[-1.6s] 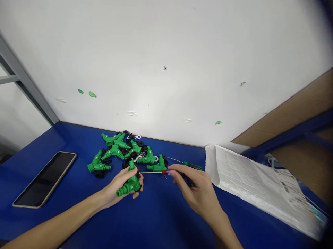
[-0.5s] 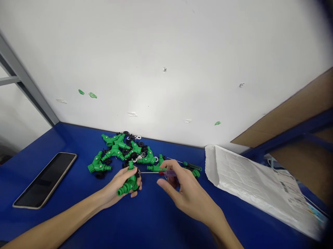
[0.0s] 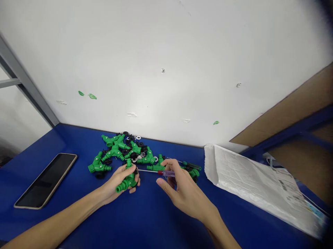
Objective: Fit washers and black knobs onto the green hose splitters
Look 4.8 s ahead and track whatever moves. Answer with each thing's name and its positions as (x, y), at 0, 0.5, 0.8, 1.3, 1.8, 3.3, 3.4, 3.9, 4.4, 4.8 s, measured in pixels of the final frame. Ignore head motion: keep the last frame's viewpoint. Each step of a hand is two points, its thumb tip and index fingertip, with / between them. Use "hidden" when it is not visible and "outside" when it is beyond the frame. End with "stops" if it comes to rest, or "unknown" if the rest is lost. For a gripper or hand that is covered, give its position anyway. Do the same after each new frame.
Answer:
screwdriver with red and purple handle: (159, 173) (161, 177) (162, 174) (157, 174) (156, 173) (154, 181) (153, 179) (153, 179) (157, 174) (157, 175)
left hand: (138, 164)/(138, 172) (140, 170)/(138, 178) (137, 164)/(139, 172) (135, 161)/(135, 168) (135, 164)/(133, 171) (139, 174)/(136, 181) (138, 170)/(136, 179) (139, 168)/(136, 179) (138, 164)/(135, 173) (135, 163)/(136, 175)
right hand: (160, 176)/(159, 172) (161, 173)/(162, 180) (165, 177)/(158, 175) (155, 179)/(155, 172) (155, 173)/(160, 188) (152, 182)/(159, 197) (153, 181)/(153, 187) (159, 183)/(154, 180) (155, 176)/(154, 173) (153, 179)/(152, 177)

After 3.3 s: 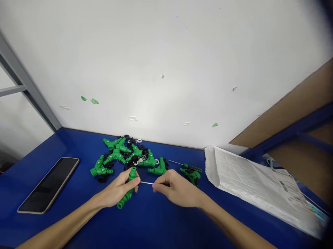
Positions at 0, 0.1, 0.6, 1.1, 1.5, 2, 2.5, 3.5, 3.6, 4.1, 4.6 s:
green Y-shaped hose splitter: (129, 190) (129, 188) (128, 188) (129, 183) (127, 183) (127, 186) (125, 186) (124, 187) (122, 185) (121, 178) (122, 185)
screwdriver with red and purple handle: (155, 184) (154, 182) (155, 182) (158, 177) (159, 178) (158, 181) (156, 184) (156, 182) (157, 180) (178, 174) (188, 189)
left hand: (140, 177)/(138, 184) (140, 173)/(138, 182) (141, 171)/(137, 182) (139, 167)/(136, 176) (137, 167)/(138, 178) (138, 171)/(139, 182) (137, 170)/(137, 181) (136, 170)/(136, 180) (135, 168)/(135, 177) (130, 166)/(132, 169) (128, 181)/(132, 175)
right hand: (154, 184)/(160, 200) (154, 184)/(155, 190) (161, 185)/(155, 183) (157, 179)/(155, 176) (155, 181)/(154, 180) (159, 184)/(156, 185) (157, 188)/(157, 192) (155, 185)/(159, 195) (155, 181)/(158, 192) (176, 174)/(175, 178) (189, 190)/(189, 191)

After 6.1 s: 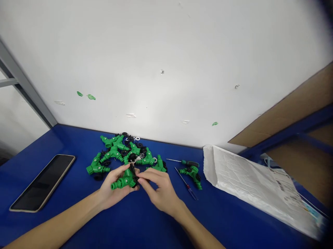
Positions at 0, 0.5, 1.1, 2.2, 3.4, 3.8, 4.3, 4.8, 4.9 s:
green Y-shaped hose splitter: (126, 181) (125, 181) (128, 183) (129, 188) (128, 184) (128, 186) stops
small black knob: (136, 178) (129, 178) (132, 182) (133, 184) (134, 182) (133, 182) (131, 181) stops
left hand: (132, 164)/(136, 167) (131, 165)/(131, 171) (134, 168)/(137, 176) (132, 174)/(138, 182) (131, 169)/(140, 170) (132, 171)/(140, 172) (130, 171)/(137, 175) (130, 171)/(137, 173) (131, 170)/(136, 177)
right hand: (141, 177)/(135, 178) (134, 178)/(125, 177) (134, 184)/(129, 182) (137, 184)/(138, 199) (133, 186)/(130, 184) (129, 186)/(125, 179) (132, 185)/(121, 180) stops

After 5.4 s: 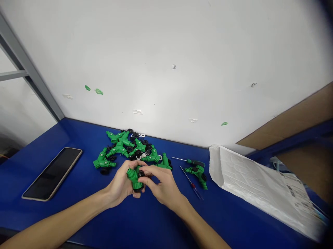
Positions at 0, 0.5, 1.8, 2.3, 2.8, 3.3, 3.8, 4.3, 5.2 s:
green Y-shaped hose splitter: (135, 178) (135, 178) (135, 186) (135, 190) (138, 190) (138, 187) (137, 185) (136, 181) (134, 180)
small black knob: (140, 174) (143, 171) (147, 176) (152, 180) (152, 177) (144, 181) (144, 183) (142, 183) (140, 182)
left hand: (137, 161)/(146, 167) (136, 159)/(147, 165) (136, 155)/(148, 179) (135, 154)/(144, 186) (134, 155)/(149, 184) (135, 158)/(156, 170) (134, 161)/(150, 166) (134, 172)/(144, 165) (134, 165)/(145, 166)
right hand: (138, 179)/(134, 170) (142, 174)/(141, 173) (145, 181)/(144, 176) (154, 184)/(148, 177) (154, 181)/(150, 172) (143, 189)/(143, 180) (141, 190)/(141, 189) (135, 192)/(142, 198) (139, 184)/(144, 193)

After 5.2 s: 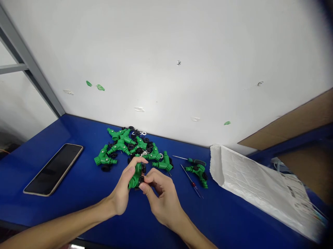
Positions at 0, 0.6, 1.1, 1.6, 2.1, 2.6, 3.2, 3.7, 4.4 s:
green Y-shaped hose splitter: (136, 178) (135, 178) (139, 177) (139, 177) (136, 178) (141, 174) (143, 173) (138, 169) (137, 171)
small black knob: (142, 180) (139, 175) (145, 171) (146, 170) (146, 169) (147, 168) (147, 165) (144, 168) hidden
left hand: (136, 163)/(147, 164) (137, 155)/(147, 170) (148, 164)/(154, 168) (146, 160)/(150, 172) (154, 171)/(147, 179) (141, 154)/(146, 163) (144, 157)/(153, 160) (151, 171)/(147, 161) (145, 167)/(146, 162)
right hand: (141, 182)/(146, 191) (142, 177)/(140, 187) (146, 172)/(139, 172) (143, 170)/(141, 177) (142, 178)/(139, 185) (147, 172)/(145, 173) (148, 170)/(146, 166) (145, 171)/(142, 170) (140, 177)/(143, 180)

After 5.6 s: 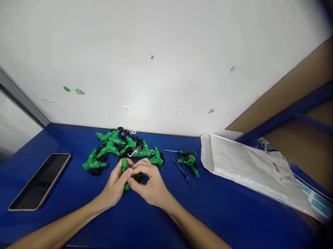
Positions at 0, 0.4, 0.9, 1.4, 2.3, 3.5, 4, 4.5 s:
green Y-shaped hose splitter: (126, 170) (126, 170) (130, 168) (127, 169) (126, 169) (128, 167) (131, 171) (133, 173)
small black knob: hidden hidden (134, 163) (161, 160) (161, 160) (140, 164) (135, 165) (136, 166)
left hand: (131, 166)/(133, 165) (131, 164)/(133, 164) (130, 154)/(135, 155) (117, 152)/(125, 158) (118, 151)/(127, 156) (121, 153)/(126, 159) (126, 157)/(131, 160) (129, 156)/(133, 160)
right hand: (130, 177)/(130, 181) (129, 174)/(129, 178) (135, 167)/(131, 163) (165, 161)/(157, 148) (164, 162)/(159, 149) (144, 169)/(139, 158) (139, 169)/(133, 163) (139, 171)/(134, 167)

